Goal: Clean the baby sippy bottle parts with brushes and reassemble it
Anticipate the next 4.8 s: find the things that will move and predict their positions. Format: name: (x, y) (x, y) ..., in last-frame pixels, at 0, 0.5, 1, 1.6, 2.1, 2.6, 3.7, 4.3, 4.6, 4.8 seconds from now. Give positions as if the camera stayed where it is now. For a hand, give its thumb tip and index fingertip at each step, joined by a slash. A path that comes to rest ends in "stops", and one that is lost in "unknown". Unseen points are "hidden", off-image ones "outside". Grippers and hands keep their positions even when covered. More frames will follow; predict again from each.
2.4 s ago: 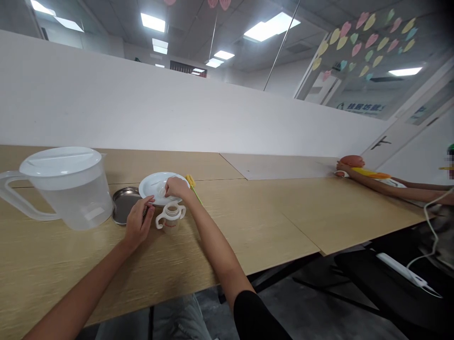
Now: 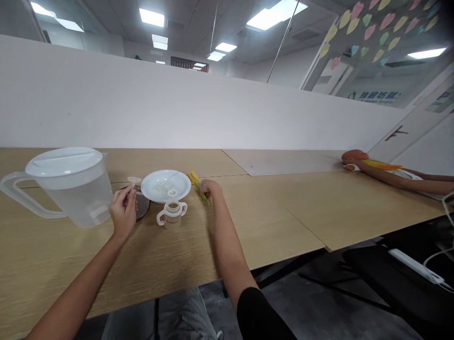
yellow sponge brush with green handle: (199, 187) (151, 167) (163, 170) (154, 180) (158, 186) (151, 191) (172, 166) (173, 160) (169, 166) (168, 171)
clear straw with round valve top: (133, 184) (134, 186) (137, 188) (133, 190) (139, 191) (127, 188) (134, 193) (136, 193) hidden hidden
left hand: (134, 190)/(135, 185) (133, 189)/(133, 186) (135, 190)/(136, 192) (131, 189)/(135, 195) (140, 194)/(140, 192) (130, 190)/(133, 196) (137, 193)/(131, 198) (137, 200)/(139, 198) (138, 200)/(136, 193) (141, 198)/(139, 188)
right hand: (201, 195)/(202, 195) (168, 171)/(165, 177) (175, 177)/(173, 182) (174, 184)/(172, 190) (174, 188)/(172, 192) (171, 193)/(171, 199) (187, 171)/(186, 177) (185, 170)/(182, 172) (176, 175)/(175, 176) (170, 178)/(169, 180)

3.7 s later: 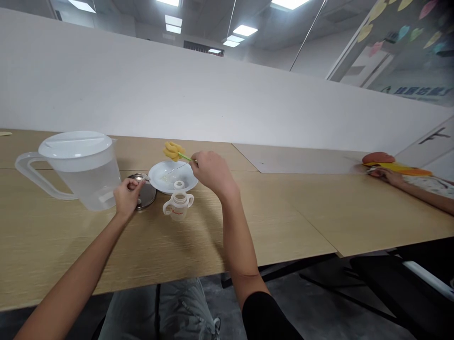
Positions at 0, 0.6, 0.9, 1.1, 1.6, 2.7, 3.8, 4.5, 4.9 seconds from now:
yellow sponge brush with green handle: (182, 155) (183, 149) (177, 156) (176, 161) (176, 162) (158, 154) (179, 162) (160, 180) (180, 161)
clear straw with round valve top: (141, 181) (143, 181) hidden hidden hidden hidden hidden hidden (149, 194)
clear dome bottle cap: (165, 177) (165, 177) (165, 177) (165, 177) (165, 177) (162, 173) (143, 179) (139, 186) (135, 177)
left hand: (144, 181)/(138, 186) (144, 188)/(145, 187) (144, 188)/(143, 181) (147, 186)/(146, 176) (149, 186)/(149, 179) (160, 189)/(149, 171) (146, 184)/(138, 168) (132, 184)/(143, 177) (143, 182)/(144, 171)
right hand: (196, 162)/(194, 168) (194, 160)/(191, 162) (184, 166)/(182, 167) (177, 168)/(176, 170) (177, 172)/(177, 170) (164, 167)/(164, 166) (199, 170)/(193, 172) (182, 180)/(171, 181) (194, 165)/(188, 164)

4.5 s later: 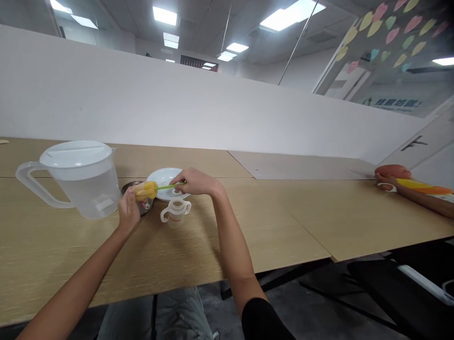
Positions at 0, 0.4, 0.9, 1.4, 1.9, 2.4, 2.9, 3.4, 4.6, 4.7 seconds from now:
yellow sponge brush with green handle: (158, 188) (178, 169) (165, 166) (163, 169) (166, 168) (166, 156) (165, 157) (147, 178) (169, 180) (169, 178)
clear dome bottle cap: (138, 194) (133, 184) (135, 189) (134, 191) hidden hidden hidden hidden (128, 190) (128, 190)
small clear silicone spout: hidden hidden hidden hidden hidden (162, 180) (139, 182) (124, 187) (133, 196) hidden
left hand: (131, 191)/(142, 184) (141, 190)/(143, 178) (139, 198)/(141, 184) (133, 200)/(141, 190) (136, 199)/(144, 190) (144, 194)/(145, 187) (141, 187)/(134, 179) (132, 186)/(122, 184) (138, 202)/(136, 200) (138, 201)/(136, 202)
right hand: (179, 188)/(169, 188) (191, 172)/(186, 171) (166, 177)/(164, 178) (164, 183)/(161, 181) (167, 182)/(164, 181) (164, 174)/(158, 173) (163, 180)/(157, 180) (156, 188)/(163, 194) (178, 191)/(178, 188) (179, 190)/(178, 186)

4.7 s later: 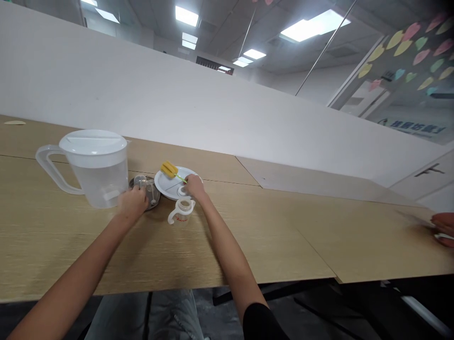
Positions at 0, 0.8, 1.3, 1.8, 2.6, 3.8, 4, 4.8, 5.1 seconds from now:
yellow sponge brush with green handle: (177, 176) (166, 154) (172, 151) (171, 178) (190, 170) (210, 187) (209, 187) (206, 183) (206, 183)
white screw collar ring: (182, 191) (160, 179) (152, 180) (149, 178) (150, 177) (147, 196) (146, 195) hidden hidden
left hand: (145, 195)/(142, 195) (163, 191)/(158, 174) (159, 187)/(149, 177) (154, 184)/(142, 169) (153, 182)/(150, 169) (147, 197)/(144, 191) (148, 194)/(145, 185) (158, 197)/(156, 198) (160, 200)/(155, 202)
right hand: (186, 189)/(184, 185) (166, 178)/(166, 172) (170, 167)/(168, 165) (177, 183)/(185, 194) (195, 175)/(196, 185) (209, 191)/(208, 190) unknown

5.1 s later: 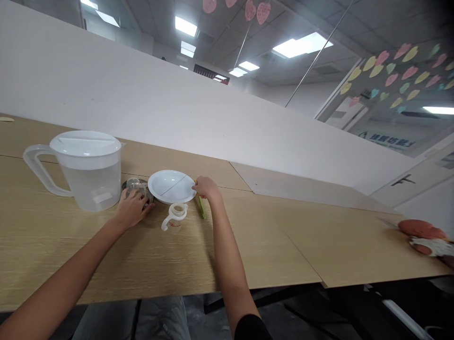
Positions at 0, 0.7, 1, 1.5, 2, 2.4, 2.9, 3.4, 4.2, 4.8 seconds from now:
clear straw with round valve top: hidden hidden hidden (144, 179) (150, 181) (167, 171) (186, 160) (185, 160) (185, 162) (191, 166)
thin wire straw brush: (174, 185) (172, 184) (173, 179) (181, 164) (170, 159) (198, 145) (257, 136) (247, 137) (219, 133) (223, 157)
left hand: (153, 204)/(147, 205) (151, 194)/(147, 202) (147, 195)/(145, 200) (142, 188)/(144, 182) (148, 189)/(150, 181) (160, 175)/(166, 173) (184, 154)/(185, 160) (189, 159)/(189, 157) (192, 158)/(194, 158) (196, 162)/(196, 165)
right hand: (194, 188)/(194, 187) (168, 186)/(170, 193) (171, 187)/(170, 190) (173, 177)/(174, 170) (158, 180)/(158, 180) (176, 164)/(177, 163) (215, 145)/(212, 146) (208, 146)/(204, 146) (196, 150)/(194, 146) (227, 145)/(210, 145)

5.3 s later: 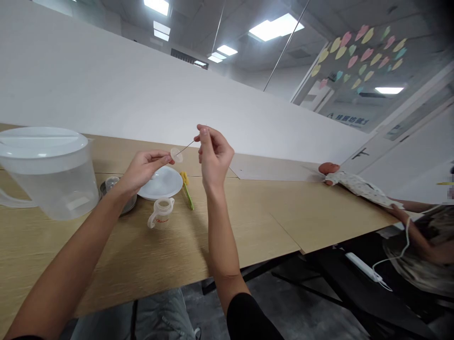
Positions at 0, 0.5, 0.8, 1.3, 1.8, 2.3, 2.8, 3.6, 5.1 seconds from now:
clear straw with round valve top: (170, 159) (168, 159) (167, 158) (171, 162) (163, 164) (158, 174) (161, 188) (170, 173) hidden
thin wire straw brush: (186, 147) (182, 146) (174, 150) (202, 146) (224, 144) (184, 161) (173, 171) hidden (157, 180)
left hand: (174, 156)/(174, 159) (171, 154)/(171, 159) (173, 155)/(173, 157) (173, 160)/(171, 164) (165, 162)/(164, 162) (152, 175)/(156, 175) (161, 189)/(162, 190) (174, 164)/(175, 163) (125, 191)/(115, 189)
right hand: (202, 127)/(193, 126) (194, 131)/(189, 142) (181, 138)/(180, 150) (235, 127)/(219, 135) (261, 132)/(242, 132) (200, 144)/(195, 150) (181, 163)/(179, 162) (174, 147)/(172, 143) (152, 189)/(174, 211)

